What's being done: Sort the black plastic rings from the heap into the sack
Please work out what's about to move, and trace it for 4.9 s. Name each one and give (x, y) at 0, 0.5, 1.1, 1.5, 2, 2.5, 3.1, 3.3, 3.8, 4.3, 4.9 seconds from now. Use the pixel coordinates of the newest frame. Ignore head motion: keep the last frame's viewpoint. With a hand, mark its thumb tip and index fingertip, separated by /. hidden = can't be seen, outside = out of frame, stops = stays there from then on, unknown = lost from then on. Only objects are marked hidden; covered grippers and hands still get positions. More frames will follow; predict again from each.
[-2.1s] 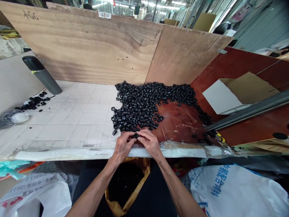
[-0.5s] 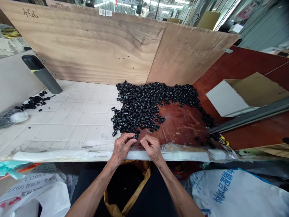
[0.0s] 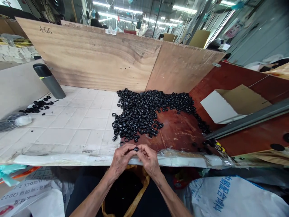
black plastic ring: hidden (123, 143) (126, 142) (126, 143) (126, 144) (126, 143) (125, 143) (125, 144) (124, 143) (127, 164) hidden
left hand: (136, 150)/(137, 148) (124, 147)/(123, 140) (125, 145)/(127, 141) (125, 146)/(125, 141) (126, 147)/(126, 143) (125, 147)/(126, 142) (125, 146)/(125, 142) (125, 147)/(126, 142) (124, 146)/(124, 141) (126, 159)/(128, 157) (127, 141)/(126, 137)
right hand: (138, 151)/(136, 149) (136, 139)/(137, 138) (133, 140)/(133, 139) (128, 144)/(128, 142) (127, 144)/(128, 144) (127, 144)/(128, 146) (127, 144)/(125, 141) (128, 142)/(128, 151) (127, 144)/(127, 147) (133, 147)/(133, 150) (135, 141)/(134, 138)

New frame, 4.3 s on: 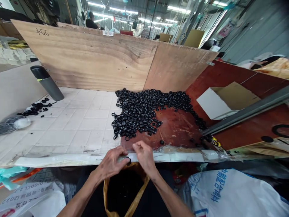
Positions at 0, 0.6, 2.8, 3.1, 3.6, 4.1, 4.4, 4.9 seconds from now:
black plastic ring: hidden (130, 137) (128, 143) (130, 139) (131, 145) (128, 149) (131, 158) hidden
black plastic ring: (162, 143) (162, 143) (162, 143) (162, 143) (162, 143) (162, 143) (162, 143) (152, 139)
left hand: (128, 157)/(129, 155) (128, 140)/(127, 136) (130, 143)/(130, 141) (129, 142)/(129, 139) (129, 147)/(131, 144) (128, 153)/(128, 149) (128, 160)/(133, 157) (119, 140)/(119, 135)
right hand: (134, 145)/(134, 148) (135, 140)/(134, 136) (133, 140)/(130, 146) (132, 141)/(134, 147) (133, 141)/(132, 147) (130, 150)/(129, 149) (134, 153)/(134, 159) (151, 139)/(151, 137)

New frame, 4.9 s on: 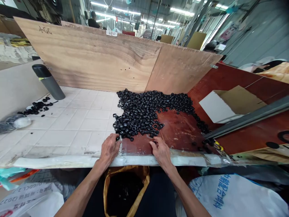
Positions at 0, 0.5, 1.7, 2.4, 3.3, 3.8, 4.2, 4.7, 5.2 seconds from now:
black plastic ring: (155, 142) (137, 143) (127, 144) stops
black plastic ring: (117, 138) (123, 142) (126, 144) stops
left hand: (120, 141)/(120, 137) (118, 143)/(120, 138) (126, 147)/(127, 143) (126, 146)/(127, 143) (127, 147)/(128, 144) (125, 145)/(126, 142) (126, 146)/(127, 144) stops
right hand: (152, 141)/(152, 139) (134, 145)/(134, 142) (129, 144)/(128, 143) (129, 144)/(128, 143) (130, 142)/(128, 144) (129, 144)/(128, 140) (128, 144)/(127, 144) (129, 141)/(129, 141) (128, 143)/(133, 152)

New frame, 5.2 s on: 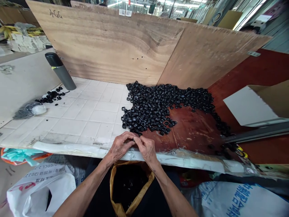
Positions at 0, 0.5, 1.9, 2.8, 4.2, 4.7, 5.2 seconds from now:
black plastic ring: (136, 140) (136, 139) (133, 150) hidden hidden hidden hidden
black plastic ring: (135, 140) (135, 139) (133, 150) hidden hidden hidden hidden
black plastic ring: hidden hidden hidden (140, 135) (132, 139) (133, 141) (134, 141)
left hand: (135, 142)/(136, 140) (135, 142)/(135, 139) (131, 151)/(134, 149) (131, 133)/(134, 132) (130, 143)/(132, 136) (133, 143)/(135, 138) (133, 143)/(137, 139)
right hand: (136, 138)/(141, 148) (137, 141)/(136, 137) (136, 149)/(135, 150) (140, 137)/(138, 134) (135, 142)/(134, 139) (137, 142)/(136, 139) (137, 142)/(135, 141)

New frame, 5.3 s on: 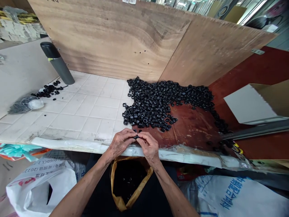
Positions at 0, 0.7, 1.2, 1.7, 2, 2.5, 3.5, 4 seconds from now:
left hand: (135, 139)/(138, 135) (135, 139)/(138, 136) (135, 139)/(138, 137) (135, 138)/(137, 135) (134, 138)/(136, 135) (133, 139)/(135, 136) (137, 131)/(139, 129) (134, 131)/(135, 131)
right hand: (139, 138)/(137, 137) (139, 138)/(139, 133) (138, 136)/(136, 142) (137, 137)/(135, 136) (137, 138)/(137, 138) (138, 139)/(136, 137) (148, 132)/(149, 123) (147, 137)/(147, 137)

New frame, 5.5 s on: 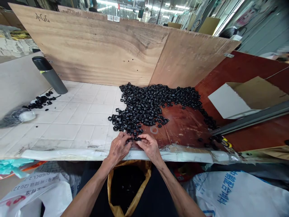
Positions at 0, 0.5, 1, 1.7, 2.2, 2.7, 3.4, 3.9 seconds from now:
black plastic ring: (137, 139) (136, 138) (133, 139) stops
right hand: (138, 141)/(138, 138) (138, 141)/(137, 137) (133, 141)/(133, 136) (134, 140)/(131, 140) (134, 140)/(134, 135) (134, 140)/(132, 139) (134, 140)/(135, 135) (133, 140)/(133, 141)

